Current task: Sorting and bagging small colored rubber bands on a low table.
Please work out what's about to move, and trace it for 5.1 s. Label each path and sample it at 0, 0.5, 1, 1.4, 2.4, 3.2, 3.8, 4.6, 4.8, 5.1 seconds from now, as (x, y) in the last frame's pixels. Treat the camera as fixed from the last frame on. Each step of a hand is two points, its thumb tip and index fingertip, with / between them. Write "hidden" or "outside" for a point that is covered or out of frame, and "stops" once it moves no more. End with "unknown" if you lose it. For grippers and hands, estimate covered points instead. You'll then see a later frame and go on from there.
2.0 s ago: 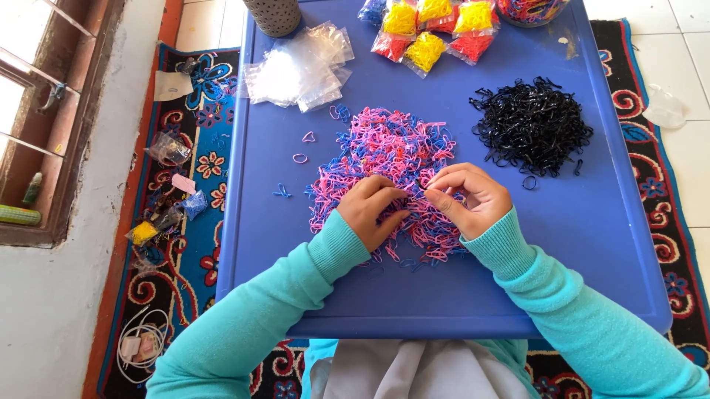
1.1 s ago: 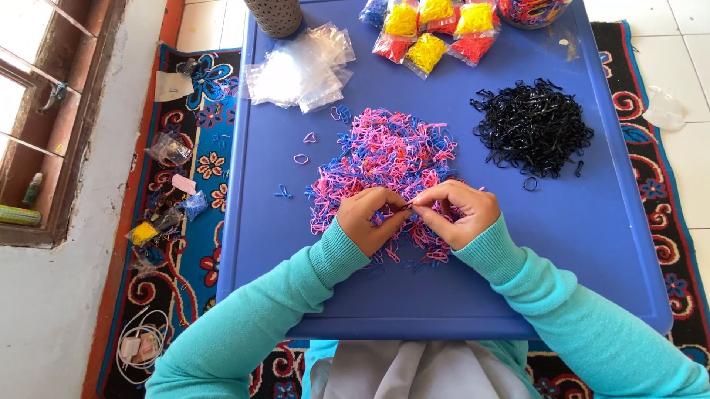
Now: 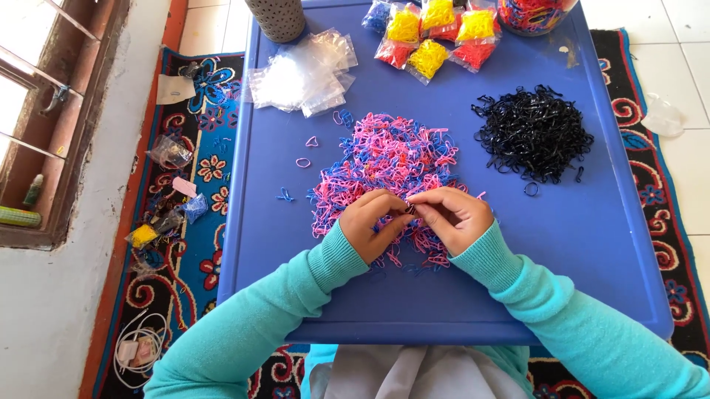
red rubber band: hidden hidden hidden hidden hidden hidden (401, 207) (518, 139) (502, 147) (413, 215)
left hand: (408, 218)/(406, 209) (404, 216)/(403, 217) (402, 213)/(403, 216) (397, 210)/(400, 213) (355, 216)/(355, 194) (398, 224)/(399, 208) (391, 213)/(389, 193) (348, 183)/(351, 171) (358, 188)/(360, 175) (416, 236)/(412, 219)
right hand: (419, 205)/(411, 204) (414, 212)/(409, 211) (413, 212)/(408, 209) (424, 202)/(422, 196) (459, 189)/(453, 187) (400, 217)/(397, 211) (415, 210)/(415, 209) (551, 128)/(556, 122) (535, 138)/(538, 128) (422, 216)/(423, 214)

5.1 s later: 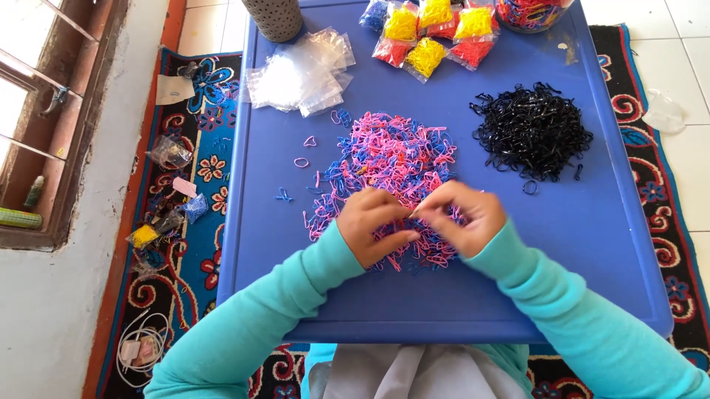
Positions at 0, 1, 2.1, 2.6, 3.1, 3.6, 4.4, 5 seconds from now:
pile of pink and blue rubber bands: (392, 186) (397, 188) (389, 185) (385, 206) (371, 206) stops
left hand: (416, 235)/(412, 218) (375, 216)/(383, 198) (397, 231)/(385, 212) (375, 192)/(371, 168) (349, 174)/(354, 168) (352, 175)/(360, 165) (373, 182)/(371, 177) (340, 185)/(351, 159)
right hand: (422, 215)/(423, 213) (440, 232)/(436, 201) (402, 252)/(396, 218) (393, 161)/(378, 141) (357, 134)/(357, 130) (399, 137)/(391, 130) (400, 150)/(395, 149) (548, 95)/(549, 85)

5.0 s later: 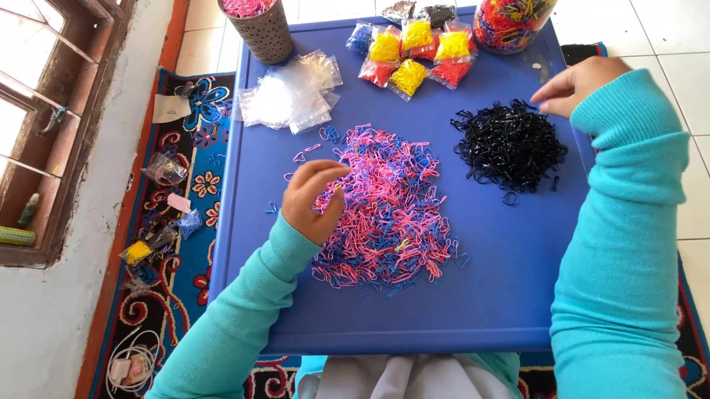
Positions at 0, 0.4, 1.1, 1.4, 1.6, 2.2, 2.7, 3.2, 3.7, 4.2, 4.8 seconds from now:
small clear plastic bag: hidden hidden (305, 107) (293, 89) (322, 84) (514, 147) (494, 158) (487, 149) (473, 162) (499, 144) (494, 150)
left hand: (340, 196)/(351, 171) (296, 121)/(294, 105) (295, 105)/(294, 106) (278, 81)/(284, 87) (299, 75)/(306, 61) (509, 150)/(514, 92) (487, 156)/(487, 153) (478, 152)/(489, 147) (481, 150)/(479, 139) (473, 147)/(479, 142) (473, 137)/(469, 142)
right hand: (541, 110)/(542, 99) (382, 80)/(372, 73) (308, 106)/(307, 100) (300, 81)/(287, 65) (331, 77)/(329, 74) (538, 146)/(539, 151) (500, 157)/(509, 172) (515, 136)/(524, 144) (489, 165)/(499, 161) (520, 135)/(527, 133) (519, 145)/(525, 141)

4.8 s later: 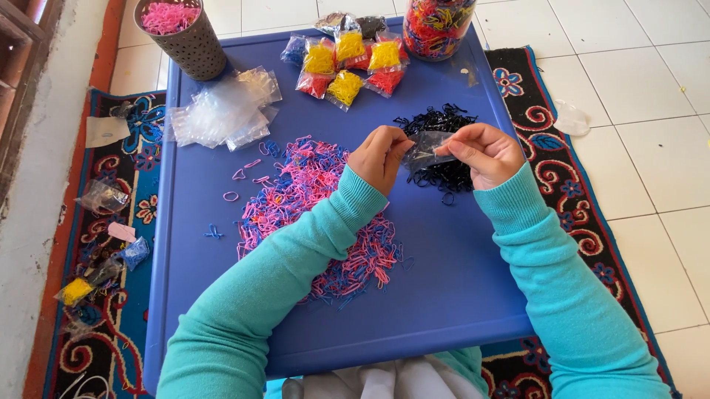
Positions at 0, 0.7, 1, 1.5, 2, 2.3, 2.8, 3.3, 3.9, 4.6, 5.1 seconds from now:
small clear plastic bag: (428, 150) (422, 152) (424, 159) (427, 154) (424, 165) (421, 166) (424, 158) (459, 143) (431, 119) (435, 129) (437, 137)
bunch of black rubber bands: hidden hidden hidden hidden hidden hidden hidden hidden hidden (472, 124) (457, 133)
left hand: (407, 138)/(404, 144) (402, 137)/(418, 138) (401, 139)/(419, 141) (400, 133)/(420, 130) (402, 143)/(418, 138) (415, 145)/(419, 113) (421, 179)/(424, 140) (452, 158)/(454, 133) (427, 129)/(419, 114) (421, 135)/(419, 122) (423, 144)/(427, 129)
right hand: (450, 143)/(455, 139) (440, 168)/(437, 153) (439, 173)/(451, 170) (453, 158)/(457, 154) (448, 163)/(440, 160) (443, 165)/(440, 169) (433, 184)/(430, 175) (465, 151)/(460, 133) (443, 171)/(452, 130) (483, 131)/(487, 115) (456, 138)/(459, 124)

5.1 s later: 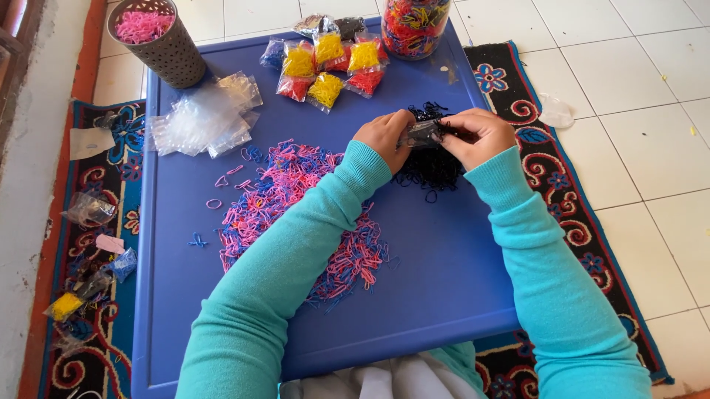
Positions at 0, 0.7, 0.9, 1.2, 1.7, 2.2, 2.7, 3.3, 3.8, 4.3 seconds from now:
small clear plastic bag: (420, 134) (412, 121) (402, 113) (401, 113) (418, 128) (417, 124) (417, 124) (404, 111) (395, 106) (417, 126)
bunch of black rubber bands: (439, 130) (420, 119) (409, 113) (405, 115) hidden hidden hidden hidden hidden hidden
bunch of black rubber bands: hidden hidden hidden (439, 144) (457, 121) (432, 120) hidden hidden hidden hidden
bunch of black rubber bands: hidden hidden hidden hidden hidden hidden hidden hidden (418, 143) (448, 117)
left hand: (407, 142)/(410, 126) (412, 133)/(405, 119) (417, 123)/(407, 113) (415, 118)/(406, 110) (410, 139)/(410, 119) (413, 139)/(410, 121) (420, 136)/(411, 121) (419, 121)/(405, 110) (407, 114)/(398, 104) (414, 141)/(414, 118)
right hand: (439, 135)/(440, 120) (463, 122)/(447, 110) (441, 153)/(443, 122) (436, 155)/(432, 144) (469, 118)/(471, 109) (438, 118)/(435, 108) (457, 114)/(447, 97) (463, 124)/(454, 107) (425, 147)/(413, 135) (450, 127)/(453, 111)

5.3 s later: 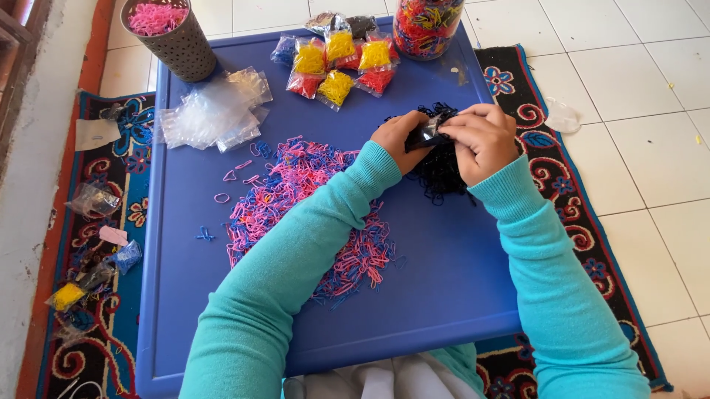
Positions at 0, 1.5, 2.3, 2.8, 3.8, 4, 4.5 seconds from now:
small clear plastic bag: (427, 132) (424, 144) (430, 136) (440, 133) (423, 114) (423, 113) (424, 121)
left hand: (431, 144)/(427, 122) (435, 160)/(441, 134) (442, 156)/(444, 122) (439, 157)/(439, 133) (430, 135)/(425, 101) (429, 136)/(425, 97) (419, 146)/(433, 97)
right hand: (455, 131)/(439, 133) (427, 163)/(431, 145) (441, 151)/(436, 126) (454, 129)/(472, 133) (424, 130)/(415, 106) (425, 128)/(421, 97) (421, 139)/(422, 116)

